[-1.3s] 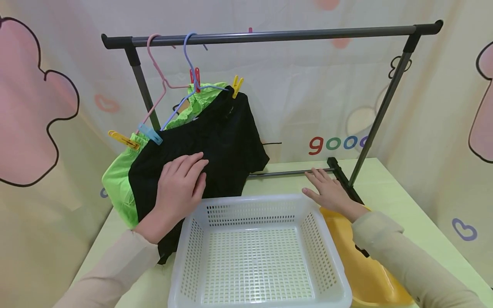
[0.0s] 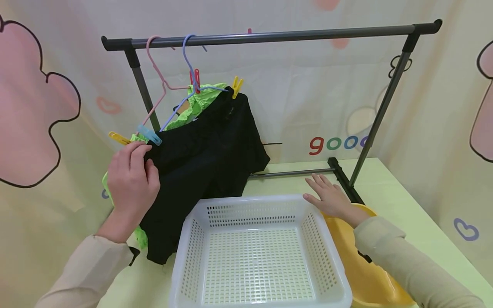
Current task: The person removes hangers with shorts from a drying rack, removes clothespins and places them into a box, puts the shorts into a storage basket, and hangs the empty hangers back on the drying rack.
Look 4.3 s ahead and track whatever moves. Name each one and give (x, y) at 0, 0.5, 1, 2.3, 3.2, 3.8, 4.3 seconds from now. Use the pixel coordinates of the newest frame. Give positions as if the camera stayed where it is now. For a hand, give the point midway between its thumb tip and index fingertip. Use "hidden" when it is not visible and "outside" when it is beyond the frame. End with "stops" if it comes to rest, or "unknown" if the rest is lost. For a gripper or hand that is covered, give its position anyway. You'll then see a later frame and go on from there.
left hand: (157, 152) (156, 149) (157, 146) (149, 141) (159, 147) (163, 157) (161, 158)

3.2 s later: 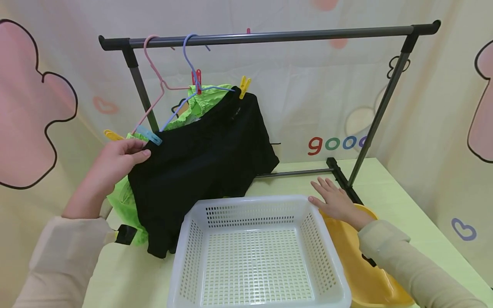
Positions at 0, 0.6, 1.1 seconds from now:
left hand: (159, 147) (163, 158) (161, 158)

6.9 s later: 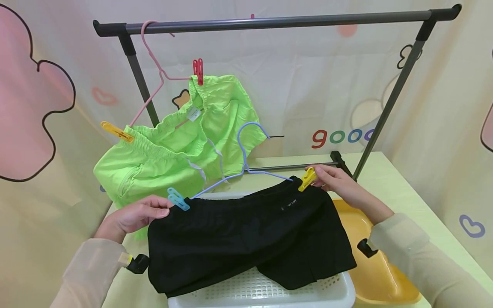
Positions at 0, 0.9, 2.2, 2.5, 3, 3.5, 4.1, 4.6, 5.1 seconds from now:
yellow clothespin: (307, 179) (308, 184) (310, 186) (313, 191) (316, 192) (317, 191) (317, 187) (322, 181) (343, 180)
light blue clothespin: (178, 199) (184, 197) (186, 195) (188, 196) (190, 196) (189, 197) (187, 199) (184, 200) (179, 201)
left hand: (180, 211) (188, 204) (202, 197) (203, 198) (204, 197) (204, 198) (203, 199) (199, 201) (195, 201)
right hand: (309, 169) (309, 178) (311, 180) (313, 182) (315, 182) (316, 180) (316, 176) (323, 172) (342, 171)

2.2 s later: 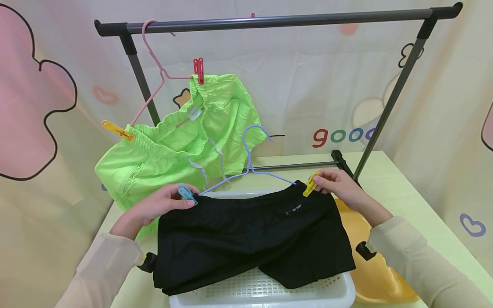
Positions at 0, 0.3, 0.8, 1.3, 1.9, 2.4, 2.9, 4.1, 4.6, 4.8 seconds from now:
blue hanger: (250, 171) (252, 173) (254, 174) (253, 174) (251, 171) (249, 176) (244, 179) stops
yellow clothespin: (310, 185) (313, 190) (316, 191) (317, 190) (317, 186) (323, 180) (343, 179) (347, 194) (345, 205) (344, 207)
light blue clothespin: (187, 194) (188, 195) (191, 195) (189, 196) (188, 197) (185, 198) (180, 200) stops
left hand: (203, 196) (203, 197) (205, 196) (204, 197) (203, 198) (200, 200) (195, 200) (195, 202) stops
right hand: (311, 179) (313, 181) (315, 181) (316, 180) (317, 175) (324, 171) (343, 170) (345, 183) (340, 192) (338, 195)

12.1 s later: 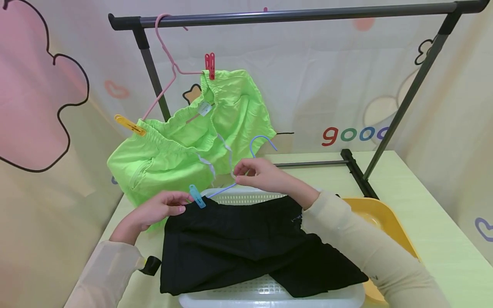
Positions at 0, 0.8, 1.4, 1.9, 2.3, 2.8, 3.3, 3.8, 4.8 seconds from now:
light blue clothespin: (197, 196) (197, 196) (197, 197) (198, 197) (198, 197) (198, 197) (198, 195) (207, 177) (224, 172)
right hand: (239, 177) (216, 184) (203, 188) (199, 191) (199, 189) (200, 189) (201, 185) (213, 166) (230, 161)

